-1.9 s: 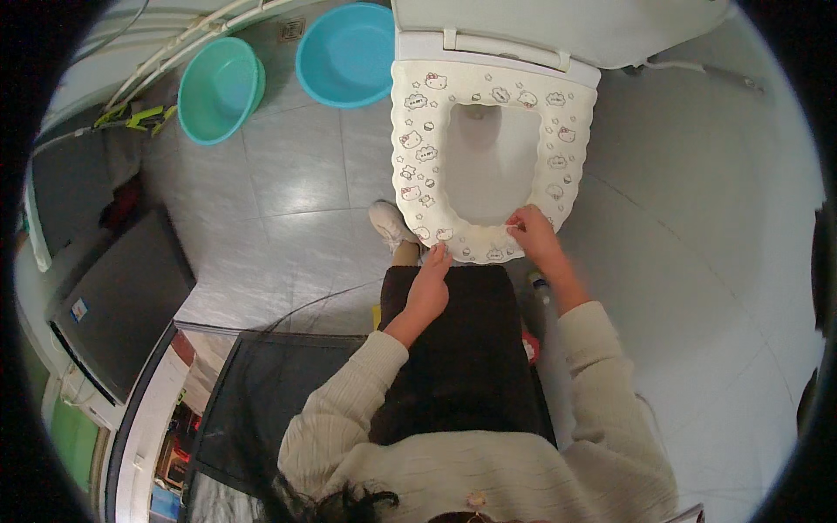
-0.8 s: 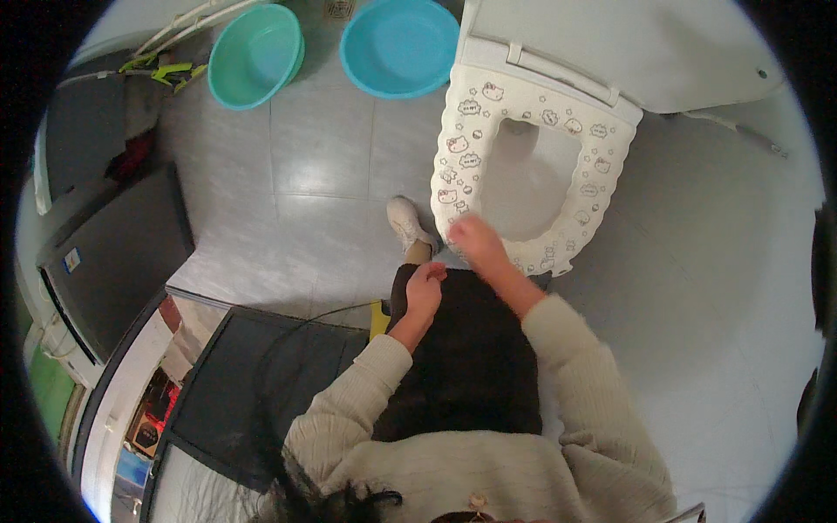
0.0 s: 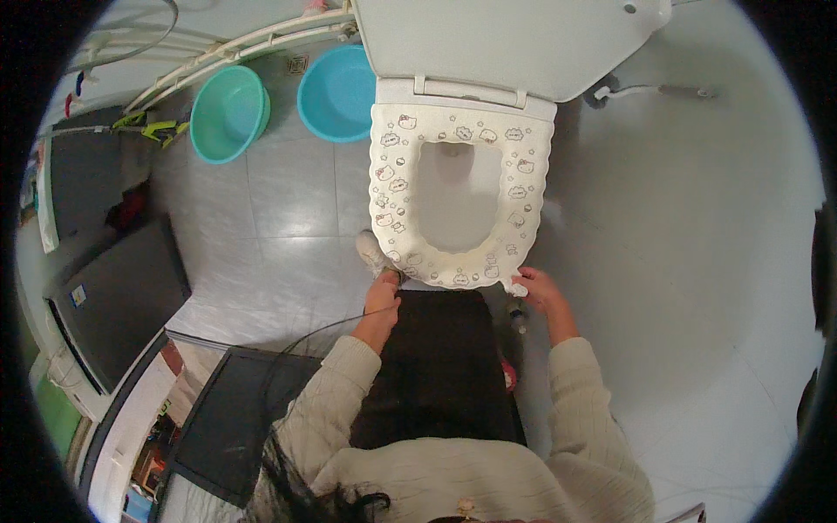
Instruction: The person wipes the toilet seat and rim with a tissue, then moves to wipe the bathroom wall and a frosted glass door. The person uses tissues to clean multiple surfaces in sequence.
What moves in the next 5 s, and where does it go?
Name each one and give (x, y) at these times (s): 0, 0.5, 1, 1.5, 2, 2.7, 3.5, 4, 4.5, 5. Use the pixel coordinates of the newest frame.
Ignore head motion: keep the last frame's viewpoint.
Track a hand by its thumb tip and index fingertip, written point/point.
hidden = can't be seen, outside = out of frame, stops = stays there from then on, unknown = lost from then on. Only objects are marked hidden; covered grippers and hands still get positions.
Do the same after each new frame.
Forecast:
toilet seat with cartoon-print cover: (458, 196) (501, 77) (519, 43) stops
crumpled white tissue: (517, 289) (663, 133) (675, 150) (421, 138) (405, 101) (472, 106) (387, 201) (386, 156) (425, 270) (509, 150)
left hand: (394, 283)/(392, 273) (395, 293)/(395, 281) (421, 308)/(426, 296) (401, 277)/(411, 268) (415, 269)/(425, 263) (417, 270)/(428, 264) (391, 269)/(390, 247) (425, 314)/(429, 297) (426, 314)/(431, 297) (437, 284)/(445, 271)
right hand: (510, 279)/(509, 272) (665, 129)/(638, 113) (687, 156)/(679, 143) (423, 137)/(422, 129) (415, 120)/(408, 109) (465, 118)/(462, 111) (397, 212)/(391, 207) (394, 164)/(392, 159) (439, 281)/(429, 275) (513, 165)/(510, 159)

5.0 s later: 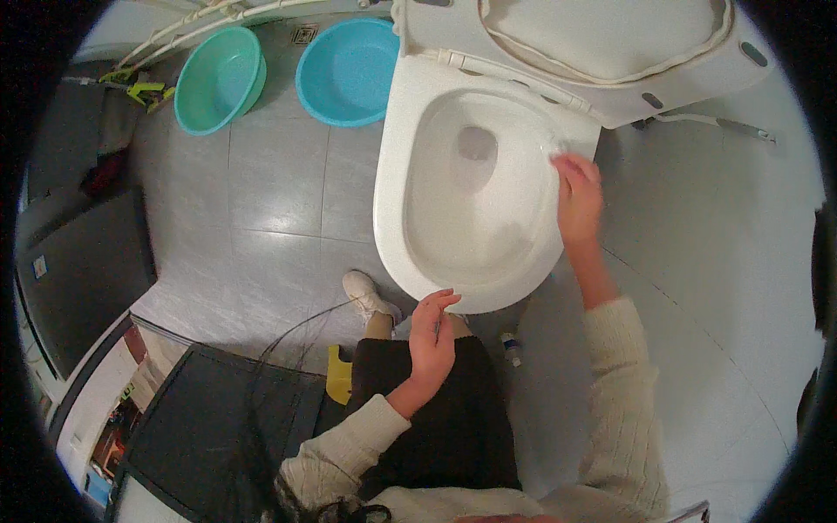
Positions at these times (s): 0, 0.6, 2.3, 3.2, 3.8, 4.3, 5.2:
crumpled white tissue: (556, 152) (550, 115) (576, 126) (572, 143) (499, 294) (531, 264) (548, 188)
left hand: (443, 315)/(455, 299) (455, 321)/(468, 309) (471, 311)/(487, 296) (538, 285)/(561, 250) (474, 379)/(498, 356) (461, 383)/(482, 366) (432, 381)/(448, 364)
right hand: (558, 171)/(555, 164) (545, 134)/(547, 123) (584, 145)/(581, 130) (574, 160)/(569, 152) (508, 297)/(509, 291) (529, 278)/(529, 270) (530, 215)/(531, 214)

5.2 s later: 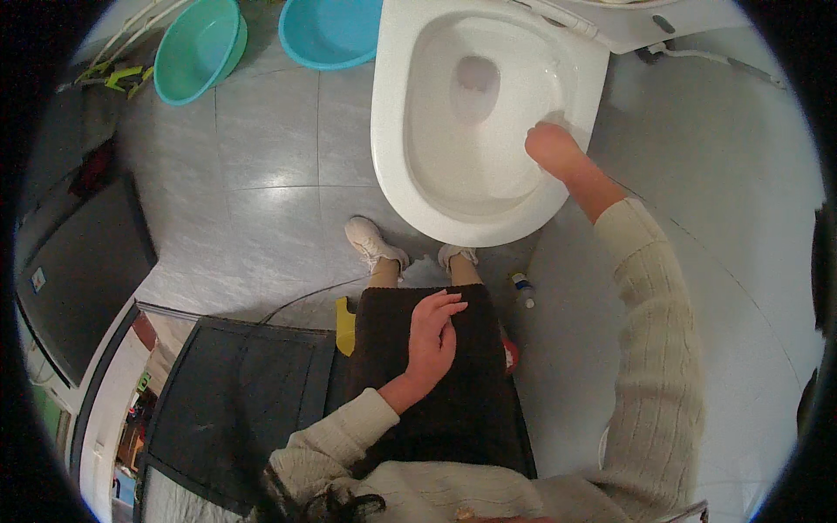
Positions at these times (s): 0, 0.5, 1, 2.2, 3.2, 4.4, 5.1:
crumpled white tissue: (555, 120) (564, 143) (574, 168) hidden (477, 191) (471, 205) hidden
left hand: (446, 323)/(462, 304) (446, 319)/(463, 298) (433, 324)/(450, 304) (419, 322)/(434, 299) (435, 273)/(443, 257) (429, 283)/(431, 271) (448, 277)/(452, 265)
right hand: (538, 148)/(538, 147) (515, 178)/(515, 177) (573, 174)/(573, 166) (477, 198)/(481, 193) (484, 186)/(473, 167) (489, 208)/(487, 200) (525, 188)/(523, 187)

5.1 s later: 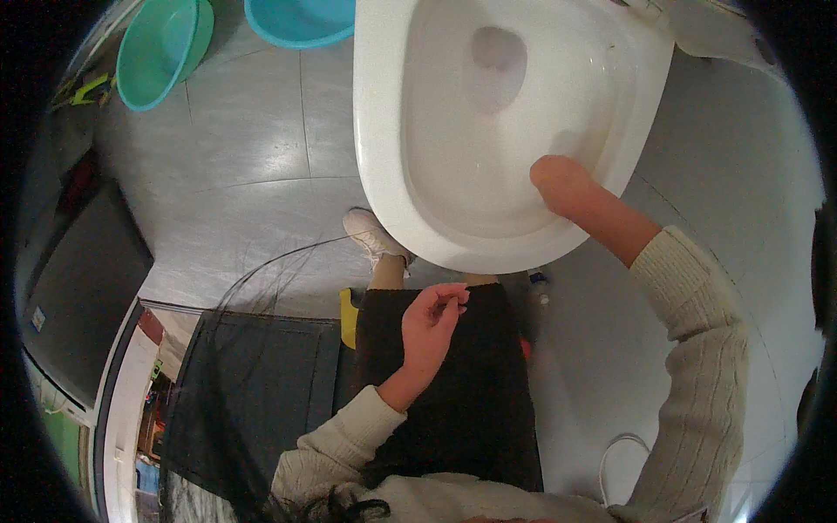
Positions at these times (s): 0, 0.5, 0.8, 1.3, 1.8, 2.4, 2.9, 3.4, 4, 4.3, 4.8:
crumpled white tissue: hidden hidden hidden hidden (481, 226) hidden hidden (494, 179) (486, 315) (472, 346) (510, 330)
left hand: (457, 301)/(462, 288) (447, 303)/(455, 284) (442, 304)/(450, 283) (438, 310)/(448, 295) (446, 309)/(456, 304) (442, 309)/(449, 305) (425, 313)/(431, 310) (406, 324)/(411, 322) (396, 382)/(411, 381) (432, 391)/(447, 390) (412, 380)/(426, 380)
right hand: (549, 189)/(545, 186) (499, 232)/(502, 227) (453, 223)/(454, 221) (413, 176)/(405, 169) (497, 228)/(495, 224) (570, 173)/(568, 172) (487, 215)/(491, 209) (501, 189)/(497, 191) (486, 324)/(484, 323) (475, 349)/(472, 348) (506, 338)/(510, 331)

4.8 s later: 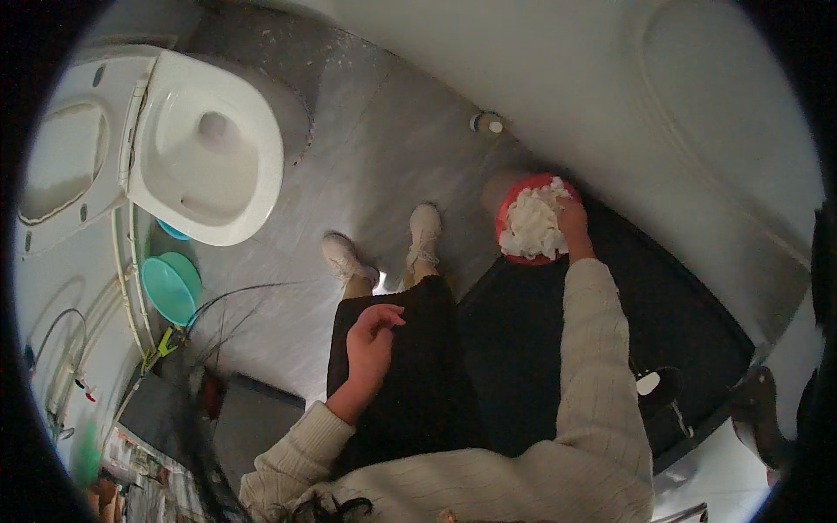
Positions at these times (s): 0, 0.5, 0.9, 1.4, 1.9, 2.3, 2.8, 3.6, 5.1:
small toilet paper roll: hidden hidden hidden hidden hidden (607, 415) (402, 494) (382, 429) (564, 437)
left hand: (387, 334)/(398, 324) (395, 348)/(409, 342) (410, 386)/(434, 384) (424, 406)/(448, 397) (462, 414)/(483, 405) (516, 441)/(531, 420) (357, 477)/(421, 446) (389, 415)/(385, 382) (580, 437)/(585, 413)
right hand: (561, 207)/(558, 197) (511, 285)/(522, 262) (600, 400)/(624, 391) (584, 353)/(593, 345) (584, 340)/(592, 335) (606, 420)/(622, 400) (448, 513)/(459, 510) (404, 472)/(410, 437) (563, 446)/(573, 427)

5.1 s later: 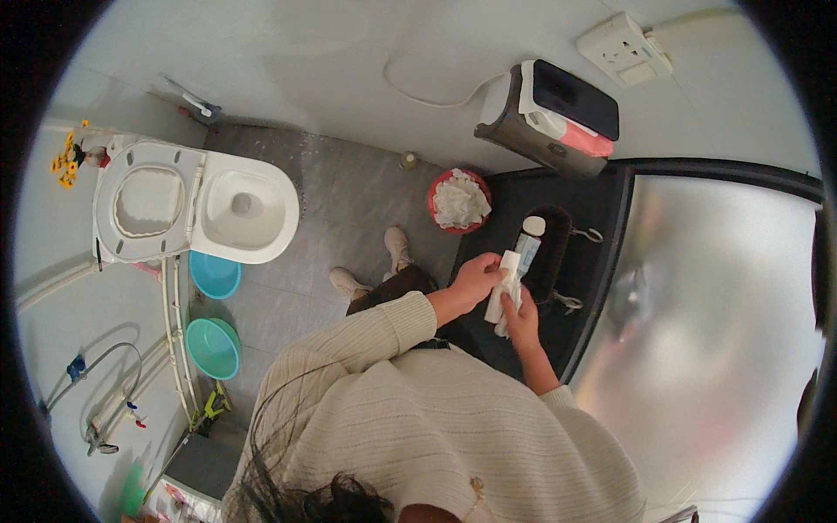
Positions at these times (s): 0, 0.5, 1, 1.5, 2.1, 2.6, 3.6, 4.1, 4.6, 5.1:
white toilet paper sheet: (511, 303) (474, 247) (324, 244) (288, 270) (310, 254) (241, 251) (245, 257) (228, 255) (213, 223) (229, 173)
left hand: (505, 272)/(504, 261) (452, 229)/(452, 223) (309, 248)/(318, 240) (295, 287)/(276, 281) (303, 266)/(308, 263) (281, 266)/(281, 261) (263, 279)/(253, 274) (280, 266)/(264, 259) (246, 248)/(234, 241) (254, 239)/(240, 230)
right hand: (507, 293)/(511, 282) (487, 231)/(479, 212) (359, 222)/(341, 210) (306, 261)/(278, 238) (296, 247)/(294, 246) (261, 258)/(242, 261) (264, 260)/(248, 264) (251, 258)/(231, 261) (229, 222)/(209, 227) (239, 172)/(222, 173)

